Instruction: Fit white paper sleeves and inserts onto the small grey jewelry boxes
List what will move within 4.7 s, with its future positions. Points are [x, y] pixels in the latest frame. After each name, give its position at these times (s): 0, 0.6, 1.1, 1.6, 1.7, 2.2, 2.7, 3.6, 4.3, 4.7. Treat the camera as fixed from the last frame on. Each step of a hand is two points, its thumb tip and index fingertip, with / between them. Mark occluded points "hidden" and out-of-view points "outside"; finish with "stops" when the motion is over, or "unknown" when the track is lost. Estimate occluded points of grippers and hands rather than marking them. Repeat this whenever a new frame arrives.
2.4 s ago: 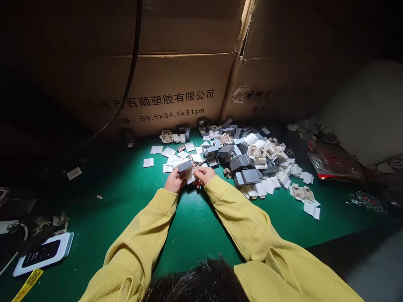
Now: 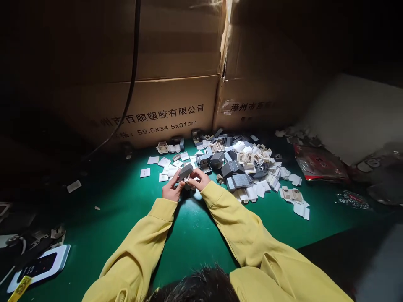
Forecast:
small grey jewelry box: [186, 174] [229, 152] hidden hidden hidden hidden hidden hidden hidden hidden
pile of grey boxes and white inserts: [241, 165] [241, 165] [237, 162] [222, 165] [211, 164] [177, 166] [182, 166] [186, 166] [169, 171] [171, 173]
small bunch of white and beige inserts: [295, 200] [295, 200] [295, 200] [295, 200] [295, 200] [295, 200] hidden hidden [213, 174] hidden
left hand: [186, 180]/[181, 170] [226, 163]/[224, 152] [224, 156]/[225, 146] [222, 194]/[215, 168] [213, 189]/[207, 168] [160, 182]/[151, 168] [224, 206]/[226, 189] [229, 201]/[233, 187] [197, 179]/[191, 169] [205, 178]/[200, 162]

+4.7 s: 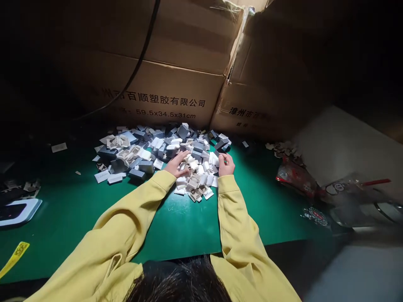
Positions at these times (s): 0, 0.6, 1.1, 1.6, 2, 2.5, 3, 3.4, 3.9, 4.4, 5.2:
small grey jewelry box: hidden [179, 168] [182, 164] [171, 160] [170, 159] [178, 164] [179, 164] [180, 167] [185, 170] [188, 171] [189, 174]
white box insert: hidden hidden hidden hidden [185, 171] [199, 163] [199, 165] [198, 170] [196, 167] [188, 175] [189, 179]
left hand: [190, 168]/[189, 153] [170, 158]/[176, 157] [174, 162]/[184, 163] [165, 160]/[178, 157] [165, 160]/[178, 157] [173, 161]/[184, 163] [173, 162]/[184, 162] [172, 163]/[182, 163] [179, 166]/[187, 165] [184, 168]/[189, 168] [186, 170]/[186, 173]
right hand: [222, 154]/[219, 154] [183, 180]/[186, 159] [214, 165]/[214, 160] [181, 186]/[180, 183] [188, 175]/[186, 174] [198, 163]/[200, 161] [195, 165]/[197, 165] [194, 167]/[194, 167] [198, 164]/[196, 165] [187, 172]/[188, 173] [185, 175]/[186, 174]

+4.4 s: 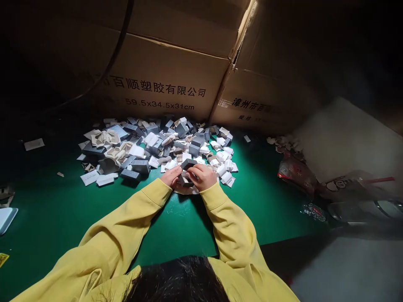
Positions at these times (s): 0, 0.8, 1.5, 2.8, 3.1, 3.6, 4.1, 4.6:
small grey jewelry box: [187, 170] [188, 173] [171, 159] [184, 171] [185, 172] [186, 174] [183, 167] [175, 160]
white box insert: [187, 174] [188, 178] [170, 162] [183, 173] [184, 174] [183, 172] [182, 170] [175, 162]
left hand: [182, 167]/[188, 166] [185, 169]/[185, 172] [164, 156]/[176, 154] [180, 168]/[188, 168] [182, 169]/[188, 171] unknown
right hand: [186, 172]/[186, 172] [184, 174]/[184, 173] [185, 181]/[191, 178] [195, 166]/[189, 164] [191, 168]/[187, 166] [193, 166]/[191, 162] [200, 163]/[199, 160] [196, 173]/[196, 168]

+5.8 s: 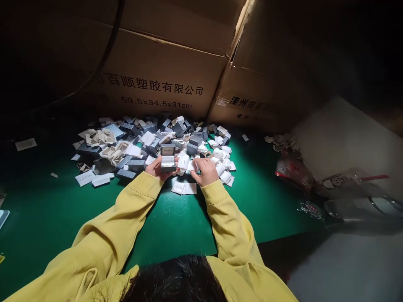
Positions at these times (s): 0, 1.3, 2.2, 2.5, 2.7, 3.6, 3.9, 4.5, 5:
small grey jewelry box: [168, 158] [169, 163] [173, 161] [180, 165] [180, 166] [182, 167] [180, 166] [176, 168] [174, 167]
white box insert: [167, 160] [169, 165] [173, 164] [181, 169] hidden hidden hidden hidden hidden
white paper sleeve: hidden [183, 168] [190, 164] [199, 155] [190, 159] [186, 172] [184, 170] hidden hidden
left hand: [163, 156]/[174, 157] [165, 158]/[176, 158] [167, 159]/[178, 160] [175, 163]/[179, 157] [179, 167]/[179, 157] [183, 170]/[182, 158] [181, 167]/[179, 157] [176, 162]/[176, 159] [174, 162]/[175, 160]
right hand: [193, 170]/[192, 162] [183, 174]/[183, 161] [191, 169]/[191, 158] [194, 163]/[197, 155] [187, 167]/[191, 158] [184, 176]/[186, 174] [181, 177]/[185, 168] [179, 176]/[176, 170] [180, 174]/[177, 172]

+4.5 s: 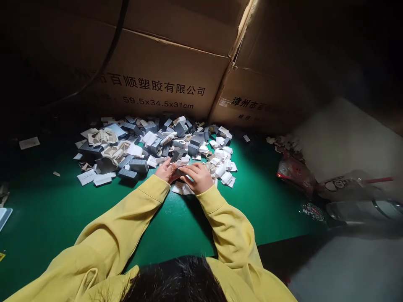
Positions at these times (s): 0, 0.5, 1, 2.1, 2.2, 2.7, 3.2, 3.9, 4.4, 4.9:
small grey jewelry box: [177, 168] [175, 167] [181, 166] [185, 167] [185, 167] [182, 166] [180, 165] [186, 166] [183, 163] [181, 163]
left hand: [178, 162]/[178, 159] [176, 162]/[177, 160] [182, 168]/[179, 158] [185, 171]/[185, 161] [185, 172]/[185, 161] [183, 169]/[183, 158] [182, 167]/[181, 157] [183, 169]/[184, 158] [181, 168]/[179, 156] [181, 167]/[179, 156]
right hand: [180, 176]/[178, 170] [182, 175]/[178, 172] [185, 168]/[189, 166] [188, 172]/[185, 168] [187, 172]/[183, 167] [183, 171]/[184, 168] [182, 177]/[180, 165] [185, 170]/[186, 169] [183, 171]/[182, 169] [177, 176]/[178, 170]

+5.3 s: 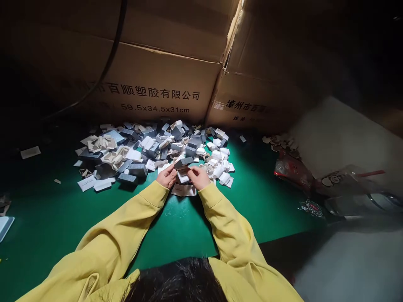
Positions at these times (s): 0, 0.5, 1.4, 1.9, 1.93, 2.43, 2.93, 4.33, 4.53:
small grey jewelry box: [183, 169] [183, 171] [186, 175] [188, 174] [188, 174] [187, 171] [187, 173] [233, 155] [235, 158]
right hand: [186, 167]/[186, 173] [185, 170]/[185, 174] [186, 171]/[191, 177] [190, 169]/[191, 168] [190, 169]/[191, 168] [188, 169]/[191, 163] [185, 173]/[187, 175] [238, 164]/[240, 156] [237, 167]/[245, 155]

